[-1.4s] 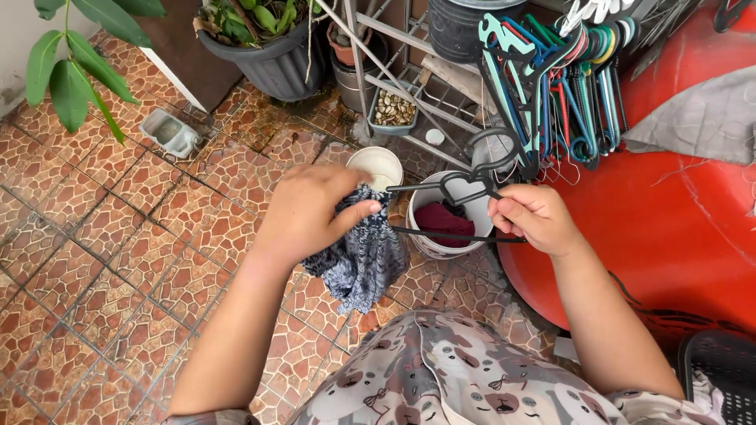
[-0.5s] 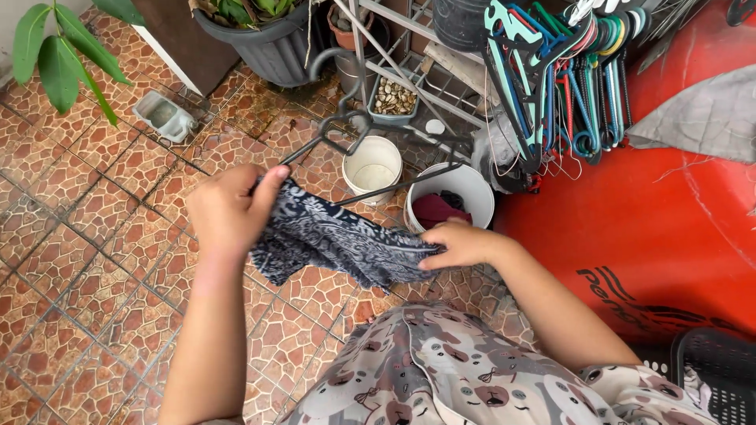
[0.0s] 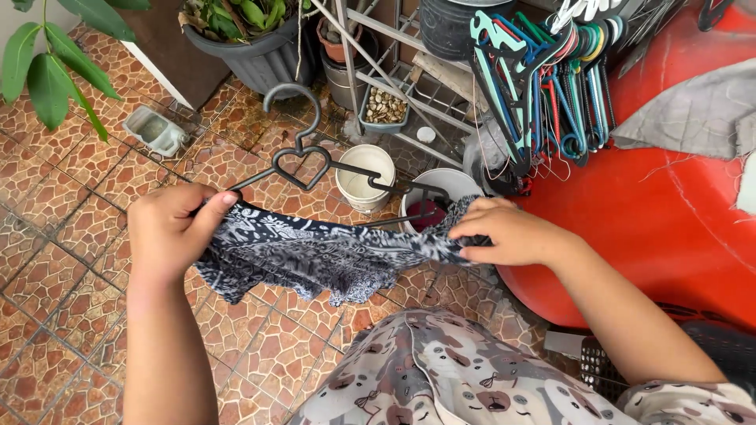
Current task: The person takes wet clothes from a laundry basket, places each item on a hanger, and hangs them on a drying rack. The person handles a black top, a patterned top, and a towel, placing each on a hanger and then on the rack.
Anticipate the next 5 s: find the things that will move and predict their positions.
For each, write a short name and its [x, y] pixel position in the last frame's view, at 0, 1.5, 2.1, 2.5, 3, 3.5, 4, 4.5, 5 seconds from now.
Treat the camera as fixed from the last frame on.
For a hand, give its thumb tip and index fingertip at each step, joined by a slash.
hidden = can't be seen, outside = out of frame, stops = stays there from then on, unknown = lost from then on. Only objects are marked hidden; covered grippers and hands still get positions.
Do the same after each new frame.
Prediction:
navy and white patterned top: [331, 254] [348, 252] [338, 239] [320, 230] [303, 240] [299, 252] [324, 252] [320, 240] [321, 230]
black plastic hanger with heart cutout: [301, 172] [375, 165] [328, 142] [295, 123] [279, 167] [272, 141] [321, 143] [335, 124] [350, 119]
left hand: [229, 194]/[221, 209] [251, 218]/[241, 200] [239, 180]/[225, 176] [208, 173]/[196, 175] [192, 214]/[177, 215] [197, 201]/[187, 197] [232, 197]/[219, 189] [251, 176]/[238, 170] [234, 159]/[236, 158]
right hand: [463, 254]/[451, 246] [446, 177]/[445, 179] [477, 174]/[470, 165] [453, 139]/[450, 102] [428, 113]/[429, 121] [410, 134]/[406, 125] [392, 121]/[391, 121] [379, 138]/[377, 100] [394, 110]/[387, 105]

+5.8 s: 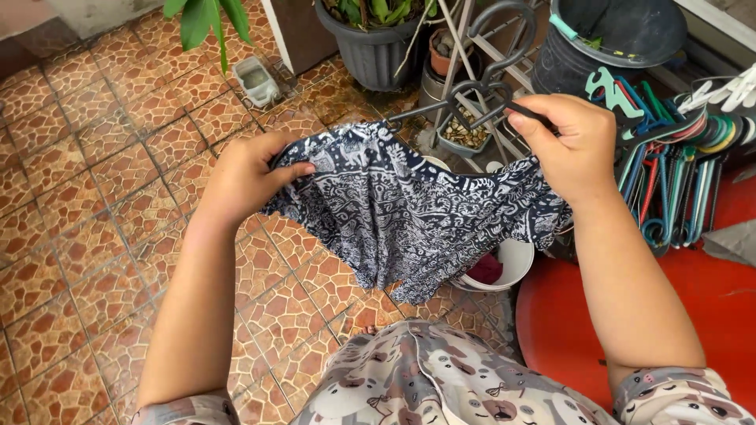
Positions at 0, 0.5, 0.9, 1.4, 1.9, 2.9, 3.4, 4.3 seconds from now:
navy and white patterned top: [408, 215] [439, 236] [413, 221] [363, 236] [348, 247] [359, 227] [368, 242] [382, 240]
black plastic hanger with heart cutout: [476, 109] [452, 138] [377, 101] [328, 132] [357, 161] [390, 112] [368, 157] [389, 153]
left hand: [312, 169]/[305, 142] [374, 192]/[359, 143] [311, 153]/[290, 159] [257, 178]/[241, 188] [270, 191]/[252, 196] [275, 169]/[270, 148] [273, 135]/[277, 140] [305, 185]/[304, 180]
right hand: [514, 106]/[511, 104] [486, 129]/[484, 125] [523, 140]/[516, 111] [504, 162]/[488, 131] [485, 132]/[482, 131] [465, 111]/[469, 116] [434, 145]/[441, 148] [447, 150]/[451, 154]

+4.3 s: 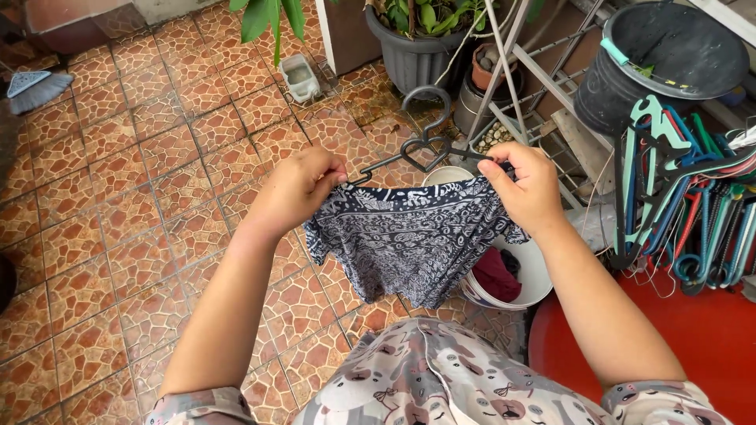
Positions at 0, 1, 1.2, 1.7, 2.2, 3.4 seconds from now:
navy and white patterned top: [408, 238] [402, 237] [404, 228] [389, 227] [265, 250] outside
black plastic hanger with heart cutout: [425, 156] [435, 164] [438, 157] [413, 142] [240, 152] outside
left hand: [342, 177]/[341, 173] [348, 182]/[340, 184] [343, 156]/[335, 158] [327, 223]/[294, 159] [131, 313]/[108, 286] outside
right hand: [482, 159]/[485, 164] [490, 173]/[493, 174] [490, 168]/[494, 172] [468, 144]/[470, 149] [286, 128]/[296, 130] outside

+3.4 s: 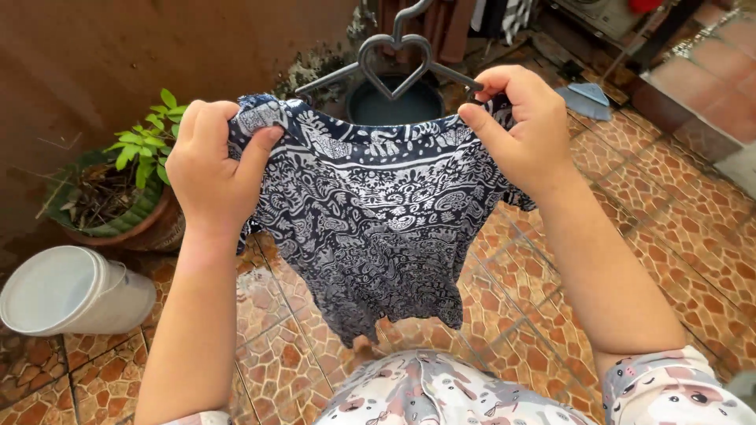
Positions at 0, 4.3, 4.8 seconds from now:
navy and white patterned top: [378, 218] outside outside
black plastic hanger with heart cutout: [395, 68] hidden outside
left hand: [272, 121]/[242, 125] outside outside

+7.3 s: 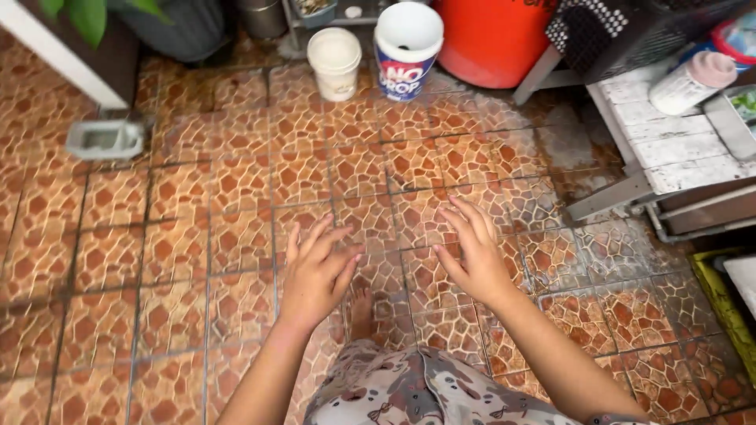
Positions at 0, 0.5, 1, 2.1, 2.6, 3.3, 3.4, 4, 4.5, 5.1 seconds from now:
left hand: [358, 258]/[363, 250] [482, 94]/[475, 95] outside outside outside outside outside outside outside outside
right hand: [437, 247]/[439, 210] [544, 145]/[557, 125] [609, 40]/[617, 21] [585, 38]/[575, 32] outside outside outside outside outside outside

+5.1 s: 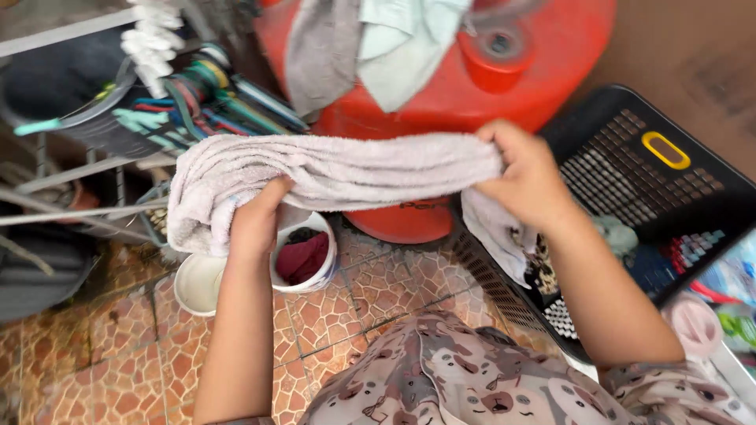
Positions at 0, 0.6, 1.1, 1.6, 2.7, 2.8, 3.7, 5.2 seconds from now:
pale pinkish-white towel: [331, 177] [198, 302] [170, 283] [247, 268] [234, 249] [242, 254] [295, 324] [309, 407]
thin wire hanger: hidden hidden hidden [276, 164] [308, 161] [322, 185] [284, 272] hidden
left hand: [311, 156]/[292, 159] [211, 288]/[214, 298] [194, 275]/[198, 294] [225, 261]/[220, 261] [230, 246]/[219, 240] [234, 244]/[226, 241] [274, 296]/[283, 295] outside
right hand: [466, 175]/[475, 147] [288, 306]/[281, 274] [209, 264]/[199, 258] [247, 141]/[237, 134] [293, 138]/[296, 142] [317, 152]/[318, 152] [325, 272]/[312, 272] [345, 388]/[323, 362]

